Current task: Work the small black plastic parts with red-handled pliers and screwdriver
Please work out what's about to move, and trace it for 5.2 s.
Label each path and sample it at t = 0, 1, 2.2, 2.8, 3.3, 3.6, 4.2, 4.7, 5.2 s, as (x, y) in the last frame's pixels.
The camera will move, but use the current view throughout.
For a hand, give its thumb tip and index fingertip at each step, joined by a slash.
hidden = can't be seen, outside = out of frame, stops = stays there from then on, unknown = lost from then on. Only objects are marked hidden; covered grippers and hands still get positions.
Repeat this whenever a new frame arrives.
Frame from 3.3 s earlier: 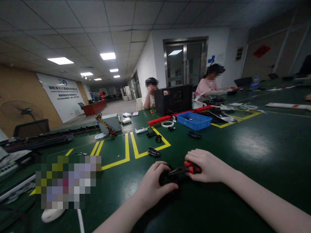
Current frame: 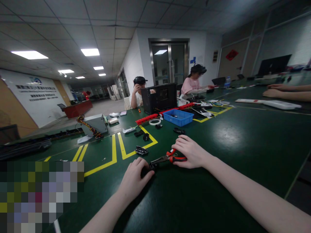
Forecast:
red-handled needle-nose pliers: (169, 157) (168, 160) (168, 164) stops
small black plastic shell: (150, 168) (145, 168) (146, 168) (146, 169) (144, 172) stops
left hand: (152, 171)/(150, 170) (149, 169)/(151, 167) (151, 173)/(150, 162) (150, 171)/(143, 171) stops
right hand: (174, 162)/(173, 150) (173, 165)/(173, 153) (176, 168)/(173, 157) (176, 168)/(173, 157) (175, 171)/(171, 159) (173, 172)/(171, 160) (175, 169)/(171, 157) stops

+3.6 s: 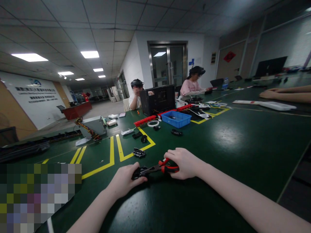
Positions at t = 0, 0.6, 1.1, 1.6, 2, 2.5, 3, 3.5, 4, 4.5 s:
right hand: (169, 174)/(167, 162) (171, 171)/(168, 159) (171, 170)/(168, 159) (171, 170)/(166, 158) (171, 173)/(167, 161) (171, 168)/(164, 156) (170, 172)/(167, 161) stops

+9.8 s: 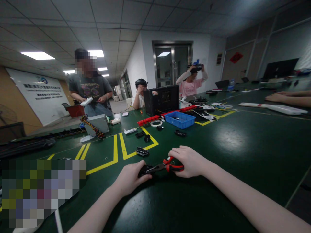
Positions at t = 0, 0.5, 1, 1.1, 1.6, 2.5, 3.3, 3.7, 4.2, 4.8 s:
red-handled needle-nose pliers: (166, 166) (166, 165) (166, 167) (166, 166) (166, 166) (169, 160) (170, 160) (169, 162) (166, 164) (164, 168)
left hand: (150, 175)/(145, 172) (150, 175)/(145, 172) (150, 175)/(146, 172) (150, 175)/(146, 171) (150, 175)/(147, 171) (148, 177)/(151, 158) (140, 172)/(149, 158) (150, 177)/(148, 159) (152, 181)/(151, 160) (153, 184)/(153, 163)
right hand: (174, 171)/(171, 160) (175, 171)/(172, 159) (174, 172)/(171, 160) (174, 172)/(171, 160) (175, 170)/(171, 159) (178, 163)/(172, 151) (177, 162)/(171, 149) (176, 164)/(170, 151) (172, 168)/(168, 155) (171, 173)/(168, 160)

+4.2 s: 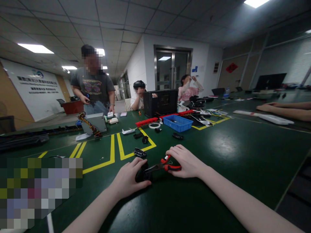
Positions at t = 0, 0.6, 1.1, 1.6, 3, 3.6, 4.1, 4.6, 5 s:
left hand: (149, 182)/(149, 161) (151, 185)/(151, 164) (151, 190)/(153, 167) stops
right hand: (170, 170)/(166, 157) (168, 175)/(166, 161) (169, 177)/(167, 164) (169, 176)/(167, 163) (169, 177)/(169, 165) stops

